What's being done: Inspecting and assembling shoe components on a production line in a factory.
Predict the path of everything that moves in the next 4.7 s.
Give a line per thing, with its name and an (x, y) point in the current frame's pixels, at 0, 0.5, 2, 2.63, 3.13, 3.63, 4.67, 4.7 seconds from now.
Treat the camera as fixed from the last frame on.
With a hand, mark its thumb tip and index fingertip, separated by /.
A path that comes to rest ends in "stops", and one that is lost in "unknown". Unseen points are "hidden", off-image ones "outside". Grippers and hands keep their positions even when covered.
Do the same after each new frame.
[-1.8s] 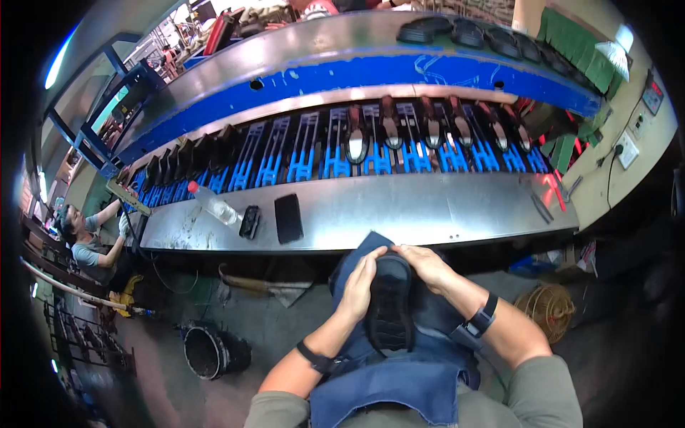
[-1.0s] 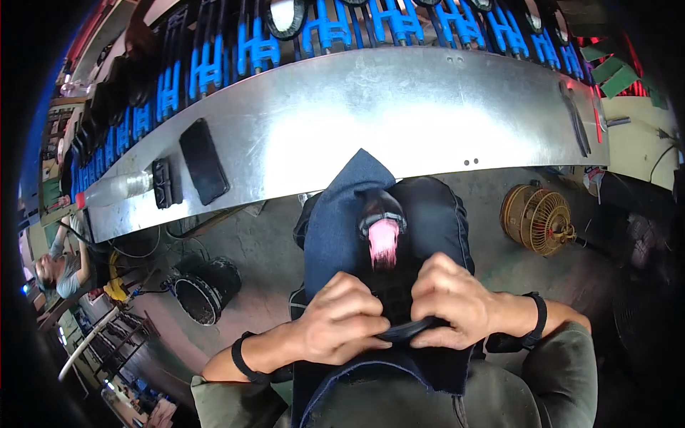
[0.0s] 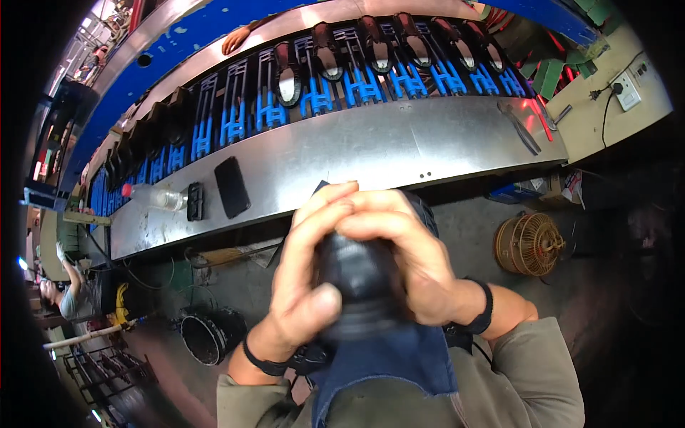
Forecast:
black shoe upper on green last: (359, 267) (345, 272) (271, 137) (221, 109) hidden hidden (160, 133) (160, 133)
black rubber sole: (366, 319) (369, 289) (373, 164) hidden hidden hidden hidden hidden
black shoe upper on green last: (287, 75) (287, 75) (287, 75) (319, 99) (417, 140) (423, 128) (421, 278) (421, 277)
black rubber sole: outside outside outside outside outside (298, 123) (321, 281) (321, 282)
left hand: (325, 307)/(343, 209) (375, 303)/(318, 247) (343, 191)/(329, 175) (244, 127)/(232, 116) outside (377, 263)/(372, 257) (236, 253)/(292, 231) (242, 255)/(293, 235)
right hand: (413, 302)/(346, 230) (360, 297)/(342, 221) (377, 101)/(354, 122) (344, 97)/(334, 104) (433, 187)/(447, 157) (429, 155)/(431, 136) (456, 278)/(418, 279) (456, 276)/(418, 279)

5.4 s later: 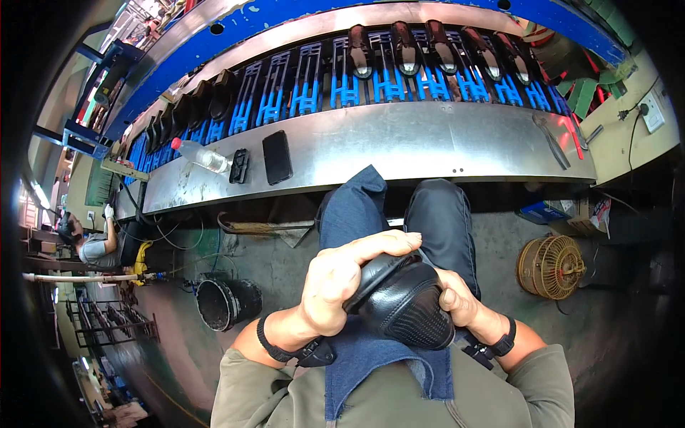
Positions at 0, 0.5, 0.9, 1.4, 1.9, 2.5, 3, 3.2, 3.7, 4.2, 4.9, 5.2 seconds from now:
black shoe upper on green last: (409, 305) (417, 307) (422, 306) (450, 280) (463, 258) (334, 254) (372, 278) (379, 281) (379, 270) (408, 252) (408, 205) (405, 182)
black rubber sole: (377, 276) (384, 276) (394, 282) (415, 256) (435, 230) (362, 219) (399, 246) (407, 253) (412, 249) (410, 243) (413, 234) (408, 194)
left hand: (343, 271)/(405, 247) (361, 281)/(414, 250) (397, 324)/(409, 257) (444, 296)/(430, 224) (432, 259)/(439, 200) (307, 226)/(335, 200) (376, 242)/(343, 179) (379, 245)/(350, 181) (358, 214)/(382, 205) (363, 192)/(387, 188) (409, 283)/(413, 270) (406, 208)/(400, 199)
right hand: (445, 298)/(398, 276) (447, 296)/(401, 277) (453, 298)/(405, 280) (469, 263)/(419, 254) (479, 233)/(425, 237) (399, 268)/(408, 247) (393, 255)/(384, 198) (407, 247)/(389, 202) (429, 311)/(419, 273) (410, 177)/(401, 179) (435, 276)/(439, 256) (415, 206)/(422, 189)

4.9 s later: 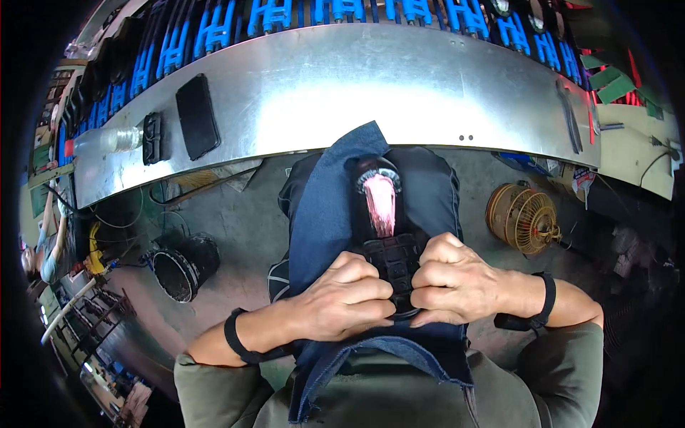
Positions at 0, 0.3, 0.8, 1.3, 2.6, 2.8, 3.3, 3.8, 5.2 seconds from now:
black shoe upper on green last: (381, 209) (378, 172) (388, 179) outside (124, 44) (124, 38) stops
black rubber sole: (392, 273) (387, 210) (392, 224) (356, 365) hidden hidden hidden hidden hidden
black shoe upper on green last: outside outside outside outside outside outside (431, 95) (484, 342) (407, 400)
black rubber sole: hidden hidden hidden hidden hidden hidden hidden (327, 202) (298, 259)
left hand: (382, 322)/(388, 311) (379, 222)/(370, 202) (378, 207)/(373, 186) (228, 367)/(205, 195) (187, 36)/(178, 26) (244, 1)/outside unknown
right hand: (417, 323)/(425, 301) (394, 219)/(407, 188) (406, 180)/(394, 152) (550, 257)/(526, 135) outside outside (448, 125)/(453, 88) (497, 245)/(464, 218) (463, 312)/(369, 288)

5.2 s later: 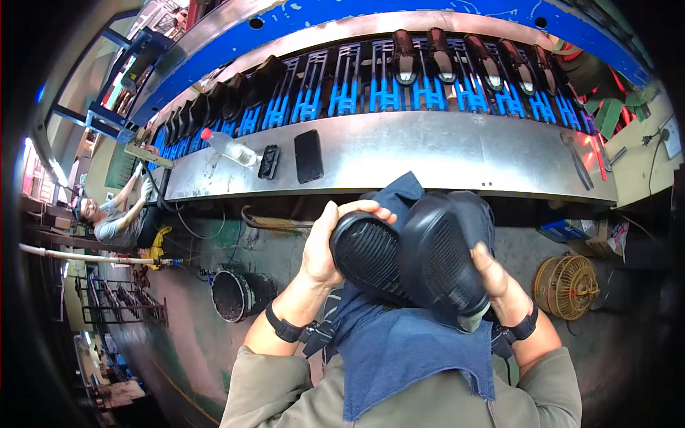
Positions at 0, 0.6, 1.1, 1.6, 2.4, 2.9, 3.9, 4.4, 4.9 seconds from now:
black shoe upper on green last: (444, 262) (434, 301) (436, 303) (448, 288) (474, 274) (352, 263) (385, 286) (411, 245) (427, 251)
black rubber sole: (371, 257) (392, 276) (393, 285) (412, 275) (476, 242) (391, 220) (405, 249) (432, 210) (415, 241)
left hand: (322, 201)/(374, 204) (385, 256)/(423, 250) (392, 265)/(426, 258) (436, 299)/(424, 235) (440, 286)/(460, 213) (314, 225)/(370, 207) (383, 233)/(369, 191) (397, 182)/(405, 178) (413, 170)/(429, 178)
right hand: (481, 237)/(424, 247) (454, 292)/(431, 294) (456, 296)/(428, 297) (472, 280)/(432, 282) (506, 244)/(462, 232) (401, 301)/(406, 266) (395, 264)/(395, 221) (438, 300)/(406, 284) (454, 179)/(438, 189)

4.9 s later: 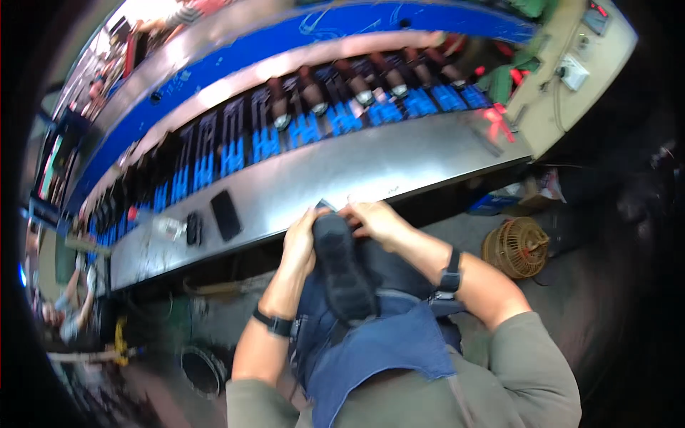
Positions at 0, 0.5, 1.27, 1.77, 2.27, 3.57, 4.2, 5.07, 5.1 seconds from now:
black shoe upper on green last: (345, 273) (338, 254) (340, 235) (351, 287) (328, 258) (375, 238) (338, 198) hidden hidden
black rubber sole: (342, 267) (346, 291) (336, 231) (337, 286) (291, 283) hidden (385, 212) hidden hidden
left hand: (309, 206)/(327, 207) (342, 332)/(349, 326) (329, 234)/(325, 226) (333, 301)/(326, 243) (206, 266)/(237, 211) (323, 271)/(325, 261) (358, 217)/(348, 201) (203, 159)/(196, 157) (209, 159)/(203, 155)
right hand: (348, 200)/(338, 215) (375, 326)/(368, 318) (338, 235)/(346, 218) (349, 285)/(328, 260) (376, 202)/(355, 146) (428, 218)/(413, 212) (410, 195)/(414, 171) (259, 143)/(263, 130) (259, 141)/(264, 129)

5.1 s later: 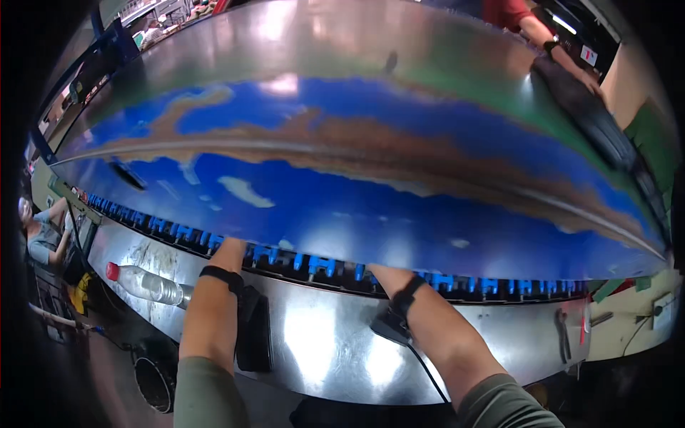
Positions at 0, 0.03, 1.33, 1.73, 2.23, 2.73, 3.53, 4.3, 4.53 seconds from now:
black shoe upper on green last: hidden hidden (472, 347) outside outside hidden hidden hidden outside
left hand: (249, 203)/(242, 193) (258, 205)/(252, 193) outside outside/(274, 418) outside unknown
right hand: (339, 239)/(351, 218) (339, 234)/(350, 214) (484, 371)/(503, 346) outside/(475, 421) outside outside outside outside outside

